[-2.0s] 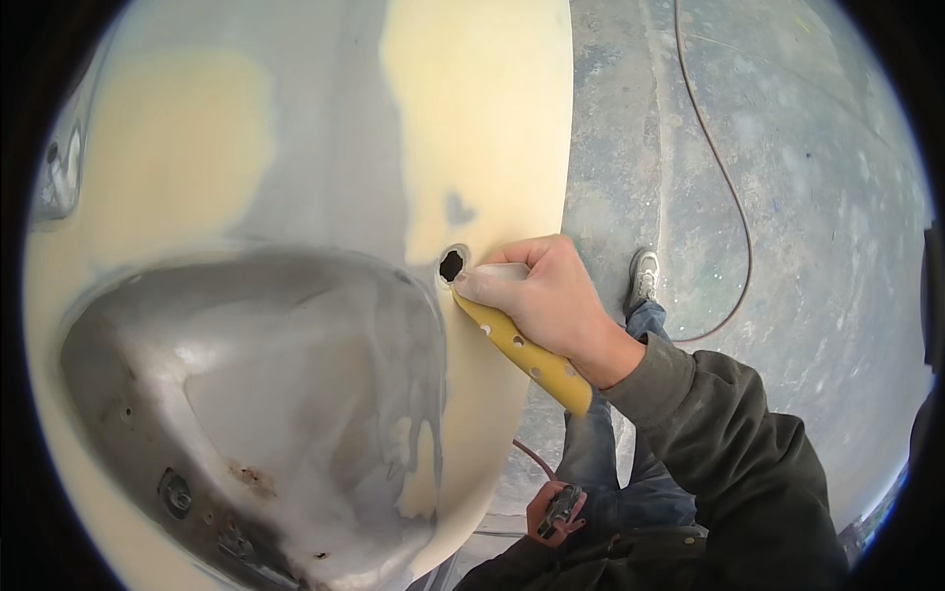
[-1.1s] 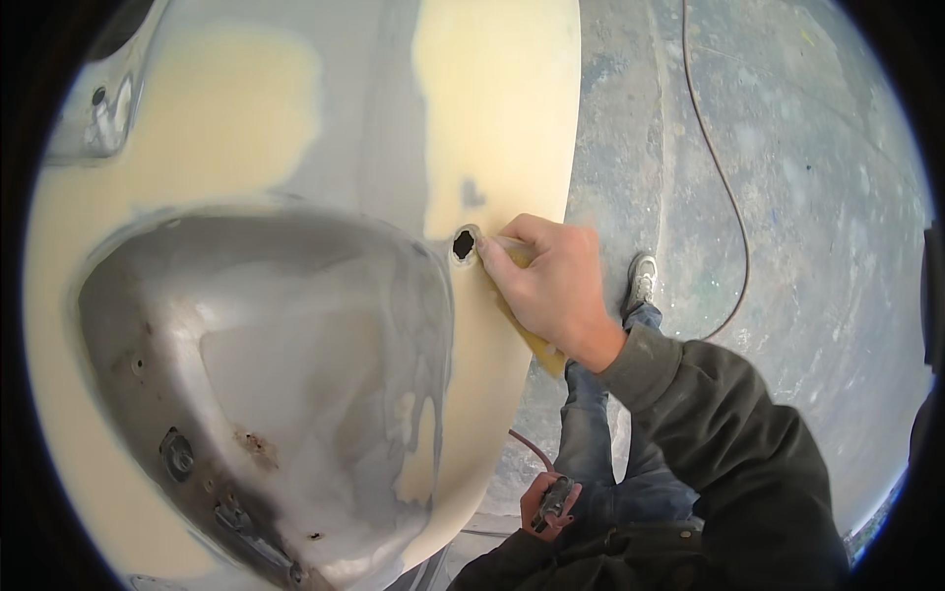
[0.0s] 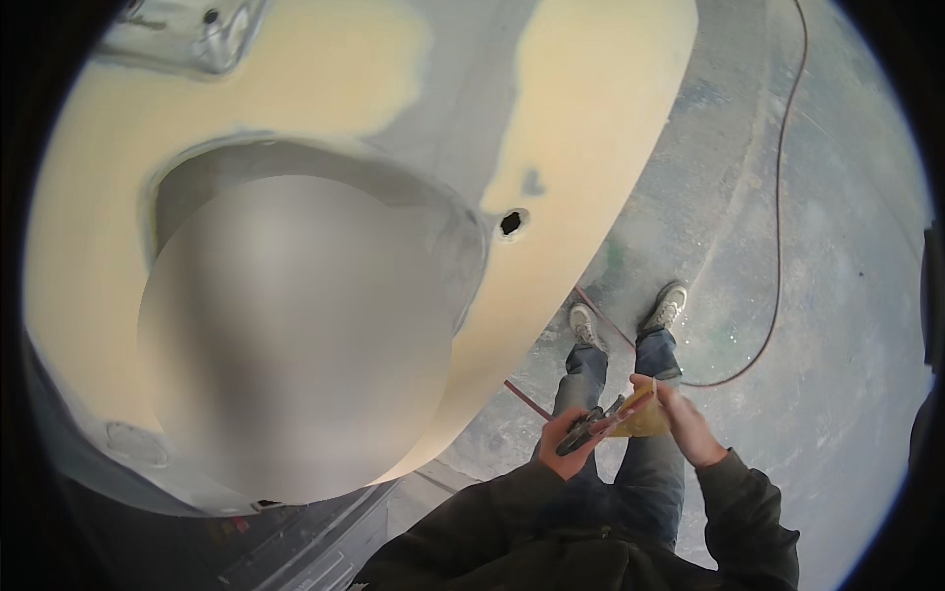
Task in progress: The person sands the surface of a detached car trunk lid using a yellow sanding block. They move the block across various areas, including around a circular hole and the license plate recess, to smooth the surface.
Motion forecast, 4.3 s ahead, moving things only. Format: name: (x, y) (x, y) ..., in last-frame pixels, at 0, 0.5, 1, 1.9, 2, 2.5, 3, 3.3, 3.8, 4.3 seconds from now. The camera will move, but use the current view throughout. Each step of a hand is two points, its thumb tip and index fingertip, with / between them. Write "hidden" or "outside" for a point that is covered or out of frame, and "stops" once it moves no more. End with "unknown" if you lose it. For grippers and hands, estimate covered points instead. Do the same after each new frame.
yellow perforated sandpaper disc: (641, 417) (620, 408) (532, 424) (503, 413) (493, 431) (457, 388) (454, 367) (450, 365) (448, 376) (477, 318)
air blow gun with red nozzle: (580, 433) (578, 429) (529, 479) (509, 506) (504, 504) (472, 491) (464, 487) stops
left hand: (606, 429)/(594, 423) (607, 423)/(598, 420) (543, 477)/(538, 461) (525, 510)/(518, 494) (516, 514)/(511, 491) (486, 491)/(482, 488) (478, 487)/(475, 478) stops
right hand: (661, 393)/(633, 382) (623, 368)/(624, 359) (463, 405)/(444, 327) (502, 360)/(498, 355) (495, 394)/(497, 370) (427, 386)/(419, 361) (422, 351)/(418, 328) (415, 363)/(415, 337) (424, 362)/(422, 331) (452, 334)/(444, 296)

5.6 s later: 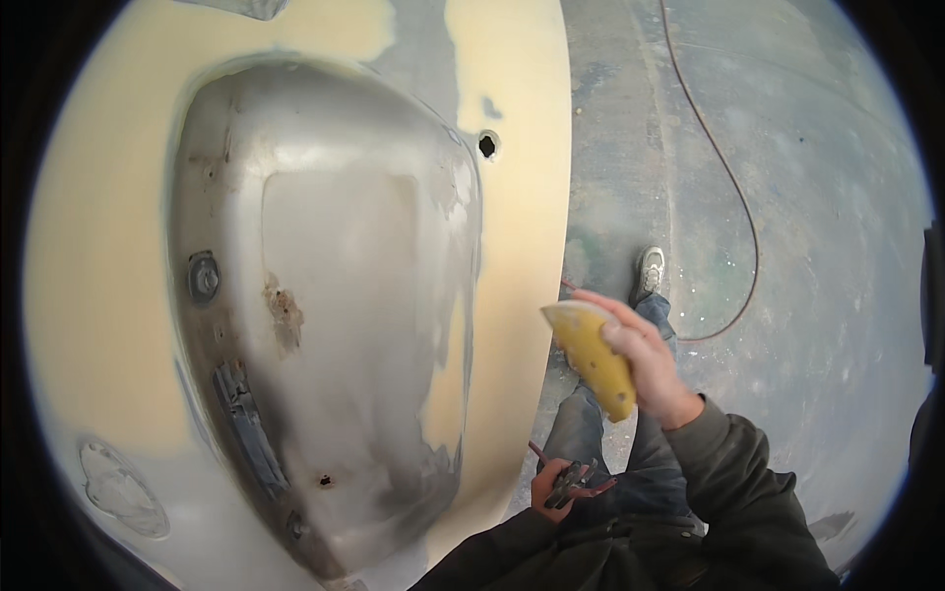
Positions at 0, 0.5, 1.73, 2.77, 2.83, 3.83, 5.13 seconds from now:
yellow perforated sandpaper disc: (592, 356) (576, 188) (540, 176) (555, 220) (555, 223) (480, 204) (517, 145)
air blow gun with red nozzle: (570, 483) (636, 433) (603, 434) (604, 435) (604, 436) (598, 465) (594, 441)
left hand: (578, 478)/(573, 470) (647, 421)/(638, 417) (624, 423)/(610, 422) (622, 427)/(610, 425) (622, 429)/(610, 425) (628, 440)/(614, 436) (613, 425)/(603, 428)
right hand: (604, 327)/(575, 299) (573, 200)/(541, 167) (520, 164)/(525, 156) (516, 213)/(524, 224) (523, 224)/(526, 220) (481, 209)/(471, 179) (499, 154)/(508, 149)

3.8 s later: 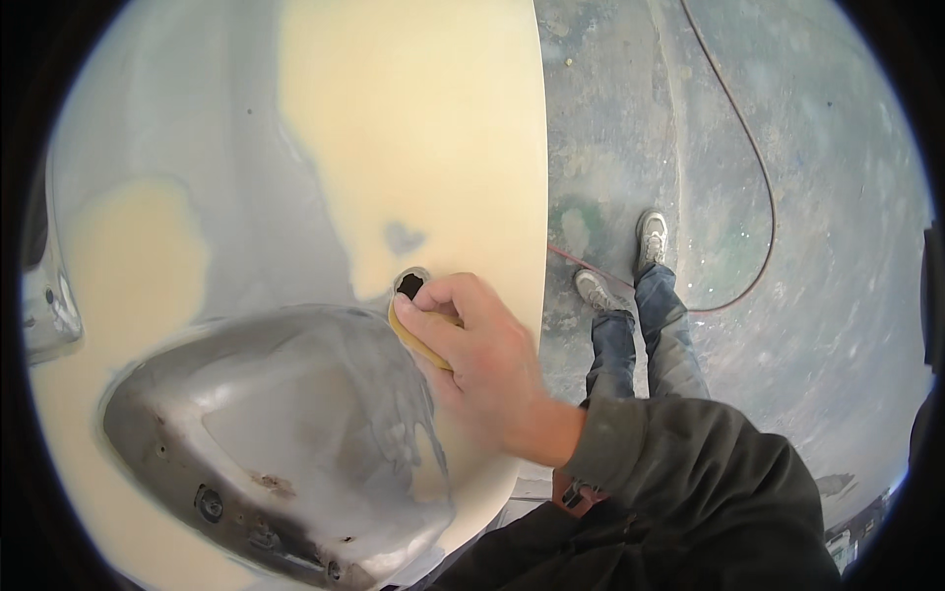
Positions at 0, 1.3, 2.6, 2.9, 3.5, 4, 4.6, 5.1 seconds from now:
yellow perforated sandpaper disc: (421, 344) (462, 241) (610, 293) (485, 371) (733, 345) (783, 278) (798, 296) (675, 272)
air blow gun with red nozzle: (580, 493) (575, 479) (576, 475) (580, 472) (584, 431) (615, 431) (640, 417) (645, 443)
left hand: (609, 474)/(599, 464) (593, 467)/(585, 466) (597, 461)/(587, 462) (596, 460)/(587, 456) (605, 407)/(612, 408) (644, 406)/(657, 409) (666, 395)/(676, 406) (671, 419)/(674, 421)
right hand: (423, 345)/(405, 313) (436, 262)/(451, 245) (481, 325)/(428, 273) (466, 373)/(449, 319) (701, 308)/(690, 300) (751, 237)/(738, 241) (761, 255)/(751, 260) (614, 257)/(624, 241)

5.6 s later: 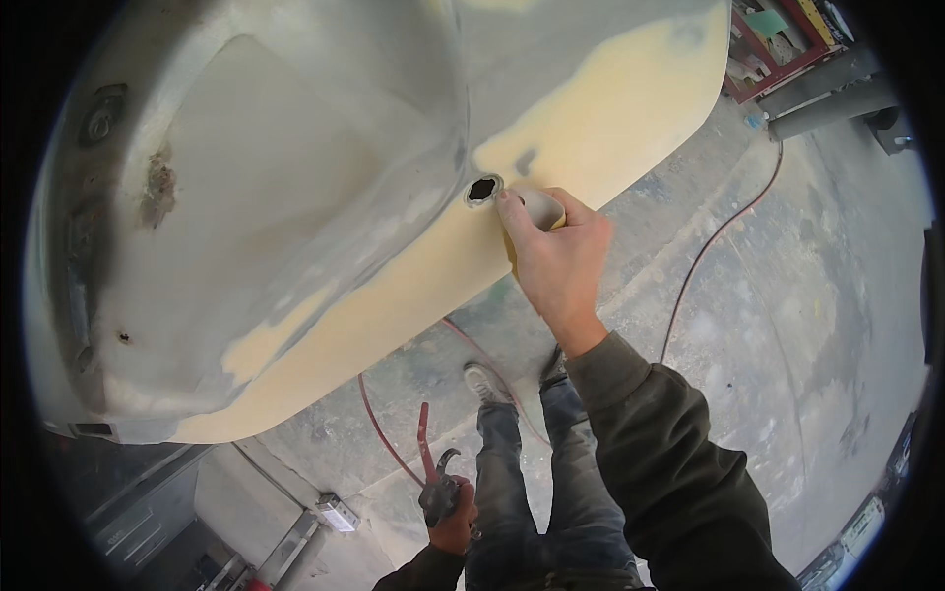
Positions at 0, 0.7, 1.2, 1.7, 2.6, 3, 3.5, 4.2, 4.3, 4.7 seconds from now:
yellow perforated sandpaper disc: (532, 219) (458, 283) (519, 376) (495, 434) (508, 427) (480, 448) (486, 452) (492, 439) (499, 408) (492, 375)
air blow gun with red nozzle: (439, 493) (422, 492) (427, 485) (453, 443) (437, 423) (415, 428) (413, 435) (415, 462) (398, 470) (391, 475)
left hand: (470, 487)/(461, 485) (454, 487)/(446, 482) (469, 476)/(453, 464) (500, 450)/(480, 429) (486, 429)/(473, 413) (459, 439)/(463, 428) (433, 446)/(452, 427) (459, 459)/(451, 448) (446, 467)/(437, 457) (434, 471)/(425, 462)
right hand: (504, 196)/(514, 202) (468, 198)/(458, 210) (511, 322)/(496, 316) (538, 397)/(511, 395) (542, 432)/(536, 423) (488, 467)/(493, 405) (489, 428)/(490, 409) (485, 405)/(480, 393) (492, 373)/(489, 358) (471, 291)/(458, 282)

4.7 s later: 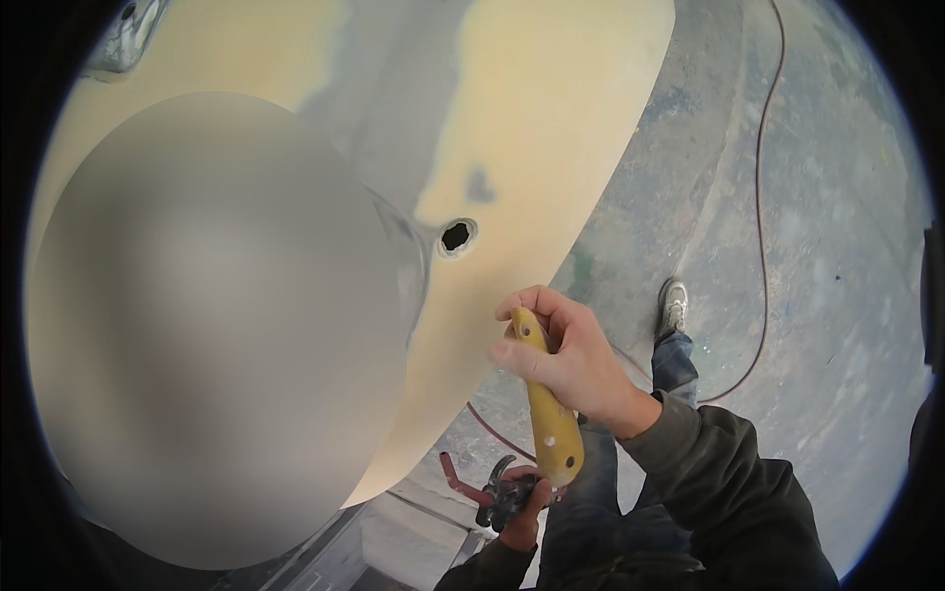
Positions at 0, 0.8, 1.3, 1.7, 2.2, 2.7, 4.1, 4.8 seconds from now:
yellow perforated sandpaper disc: (549, 402) (488, 271) (485, 259) (486, 279) (482, 327) (465, 317) hidden (563, 432)
air blow gun with red nozzle: (506, 498) (507, 493) (509, 493) (506, 496) (501, 500) (492, 502) hidden (514, 456)
left hand: (546, 485)/(537, 477) (551, 482)/(539, 472) (549, 484)/(539, 475) (548, 481)/(541, 481) (541, 487)/(533, 481) (530, 489)/(521, 482) (534, 464)/(531, 460) (562, 444)/(546, 428)
right hand: (499, 330)/(490, 321) (465, 263)/(470, 253) (454, 250)/(464, 248) (455, 238)/(463, 239) (470, 237)/(463, 244) (468, 227)/(470, 226) (454, 240)/(466, 238) (531, 397)/(528, 390)

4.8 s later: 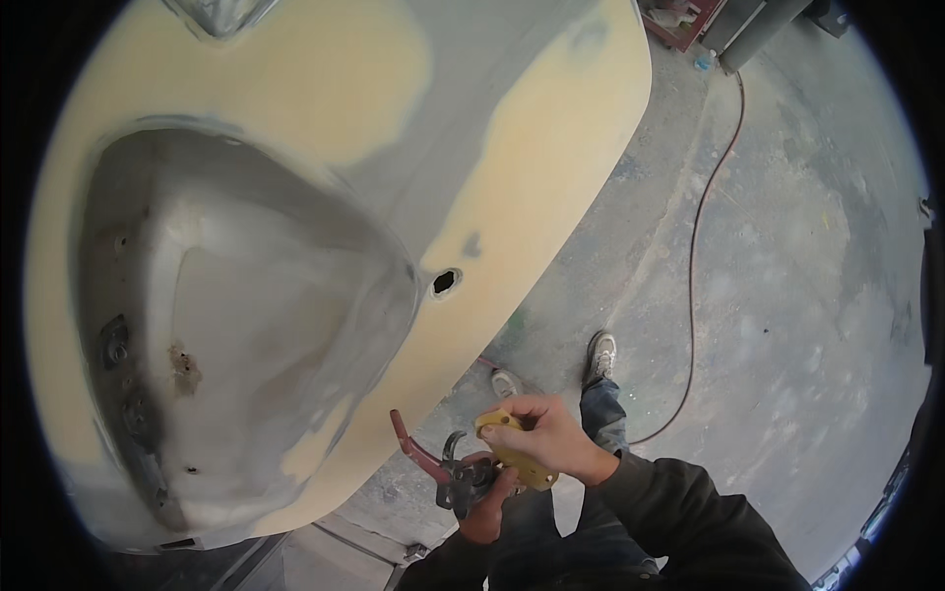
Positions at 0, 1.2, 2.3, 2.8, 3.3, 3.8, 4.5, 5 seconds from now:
yellow perforated sandpaper disc: (517, 455) (469, 296) (472, 304) (462, 306) (476, 334) (480, 314) (469, 315) (486, 422)
air blow gun with red nozzle: (465, 480) (458, 501) (444, 524) (448, 524) (454, 520) (449, 523) (458, 523) (459, 499)
left hand: (510, 470)/(493, 455) (496, 490)/(483, 480) (482, 510)/(471, 501) (485, 512)/(475, 504) (488, 506)/(484, 506) (483, 508)/(478, 508) (489, 509)/(477, 500) (485, 482)/(479, 477)
right hand: (489, 423)/(484, 419) (446, 293)/(449, 296) (451, 288)/(452, 282) (454, 291)/(452, 285) (460, 320)/(459, 312) (453, 290)/(460, 282) (435, 310)/(444, 306) (442, 391)/(451, 378)

